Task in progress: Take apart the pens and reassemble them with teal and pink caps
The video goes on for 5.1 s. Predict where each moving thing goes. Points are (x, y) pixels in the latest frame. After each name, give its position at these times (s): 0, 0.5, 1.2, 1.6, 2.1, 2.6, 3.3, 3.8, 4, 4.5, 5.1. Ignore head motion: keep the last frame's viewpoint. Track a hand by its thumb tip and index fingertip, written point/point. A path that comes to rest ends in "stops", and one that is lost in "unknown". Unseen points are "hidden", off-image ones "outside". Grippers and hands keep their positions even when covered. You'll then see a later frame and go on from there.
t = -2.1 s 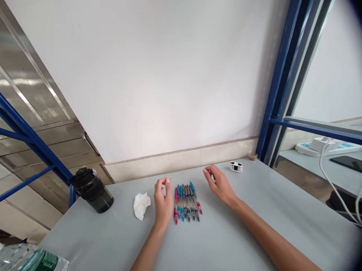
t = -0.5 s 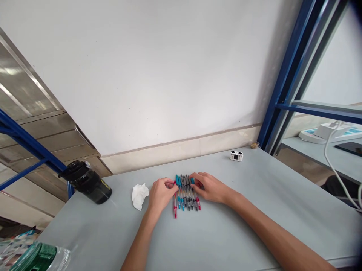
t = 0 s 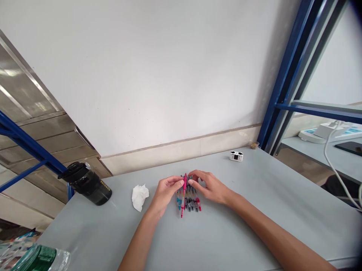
pink gel pen: (184, 195) (192, 176) (193, 173) (189, 177) (187, 178) (188, 177) (188, 176) (185, 180) (186, 178) (185, 175) (179, 172)
left hand: (183, 180)/(185, 180) (178, 174)/(180, 174) (180, 175)/(179, 174) (181, 176)/(180, 175) (181, 175)/(182, 178) (181, 176)/(180, 176) (182, 176)/(180, 174) (180, 174)/(176, 192) (183, 176)/(182, 181) (172, 171)/(170, 187) (158, 169)/(158, 185)
right hand: (190, 180)/(188, 180) (189, 179)/(189, 180) (195, 174)/(191, 174) (191, 181)/(188, 182) (192, 182)/(192, 187) (192, 181)/(187, 181) (194, 178)/(190, 178) (190, 182)/(185, 182) (191, 180)/(187, 180) (193, 177)/(192, 178) (196, 174)/(193, 176)

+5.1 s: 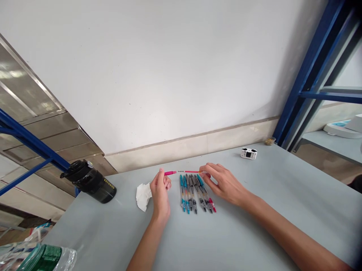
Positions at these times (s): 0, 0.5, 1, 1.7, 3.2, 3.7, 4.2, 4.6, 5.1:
pink gel pen: (184, 172) (185, 174) (191, 177) (198, 179) (197, 176) (210, 163) (231, 165) (227, 162) (204, 160)
teal gel pen with dark refill: (182, 193) (182, 193) (182, 193) (182, 193) (182, 193) (182, 193) (182, 196) (178, 189) (167, 184)
left hand: (162, 168)/(163, 185) (162, 169)/(162, 186) (179, 171)/(177, 187) (192, 179)/(192, 175) (185, 176)/(184, 173) (188, 180)/(188, 175) (181, 183)/(184, 178) (178, 185)/(179, 177) (172, 177)/(174, 169)
right hand: (204, 174)/(201, 176) (203, 175)/(200, 176) (200, 180)/(198, 180) (200, 179)/(200, 183) (200, 173)/(204, 182) (218, 152)/(216, 160) (240, 152)/(245, 160) (239, 145)/(237, 155) (210, 159)/(211, 163)

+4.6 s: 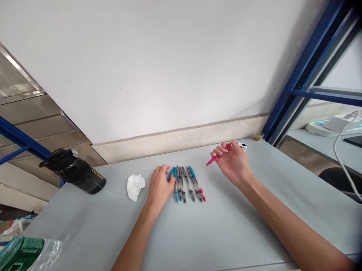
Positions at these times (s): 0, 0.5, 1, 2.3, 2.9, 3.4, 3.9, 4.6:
pink gel pen: (219, 154) (198, 152) (203, 162) (222, 192) stops
teal gel pen with dark refill: (171, 179) (160, 174) (163, 162) (184, 172) (187, 172) (189, 169) (190, 169) (182, 169)
left hand: (170, 176)/(171, 169) (164, 168)/(166, 161) (163, 161)/(161, 158) (185, 171)/(181, 171) (186, 172)/(180, 165) (183, 169)/(181, 170) (181, 168)/(181, 171) (169, 162)/(165, 180)
right hand: (231, 138)/(229, 148) (203, 151)/(204, 155) (206, 162)/(203, 160) (189, 176)/(193, 184) (191, 172)/(194, 173) (192, 171)/(193, 170) (195, 169)/(193, 172) (195, 169)/(192, 168)

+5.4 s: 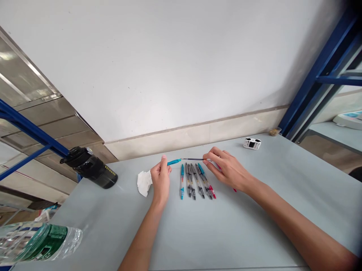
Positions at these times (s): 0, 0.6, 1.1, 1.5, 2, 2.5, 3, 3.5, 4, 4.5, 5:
teal gel pen with dark refill: (186, 159) (188, 162) (197, 165) (199, 167) (200, 167) (200, 167) (200, 166) (202, 166) (217, 151) (237, 150) (238, 140)
left hand: (166, 155)/(160, 175) (170, 155)/(164, 175) (187, 162)/(185, 172) (193, 168)/(193, 167) (192, 169)/(193, 167) (191, 168)/(193, 166) (190, 167)/(191, 165) (190, 167)/(191, 165) (195, 170)/(194, 169) (182, 170)/(181, 167) (182, 174)/(182, 171)
right hand: (207, 161)/(204, 162) (207, 164)/(203, 164) (204, 167)/(200, 166) (203, 169)/(201, 168) (203, 169)/(203, 170) (202, 169)/(203, 171) (202, 169)/(202, 167) (203, 166)/(202, 172) (227, 138)/(220, 149) (252, 132)/(251, 148) (240, 135)/(233, 143)

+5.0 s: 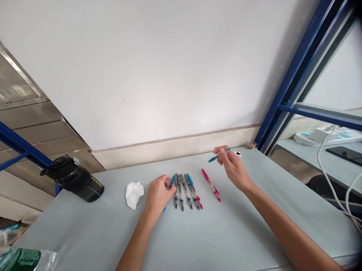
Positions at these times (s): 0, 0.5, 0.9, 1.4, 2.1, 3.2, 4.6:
teal gel pen with dark refill: (220, 154) (210, 181) (206, 180) (210, 182) (216, 186) stops
teal gel pen with red refill: (170, 191) (173, 178) (171, 170) (174, 173) (183, 170) (177, 166) (178, 168)
left hand: (172, 184)/(172, 181) (172, 172)/(175, 171) (169, 172)/(170, 169) (172, 173)/(172, 174) (175, 175)/(178, 177) (161, 165)/(161, 181) (165, 166)/(162, 183)
right hand: (222, 150)/(217, 156) (215, 192)/(208, 184) (217, 192)/(209, 183) (182, 176)/(184, 178) (188, 174)/(189, 174) (192, 168)/(190, 170) (191, 170)/(189, 171)

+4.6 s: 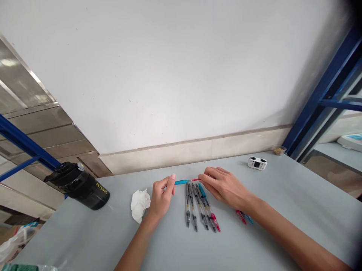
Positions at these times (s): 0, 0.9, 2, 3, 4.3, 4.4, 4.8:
teal gel pen with red refill: (190, 181) (195, 183) (197, 183) (238, 173) (238, 197) (238, 199) (237, 200)
gray gel pen: (187, 205) (187, 205) (187, 205) (187, 205) (181, 203) (181, 202) (181, 186)
left hand: (175, 176)/(171, 195) (190, 185)/(190, 180) (188, 184)/(189, 183) (188, 183)/(188, 187) (184, 192)/(183, 195) (184, 194)/(182, 196) (183, 180)/(182, 181)
right hand: (206, 181)/(202, 182) (201, 184)/(202, 186) (200, 184)/(200, 187) (240, 154)/(247, 165) (241, 211)/(232, 200) (243, 211)/(233, 203) (243, 211)/(234, 205)

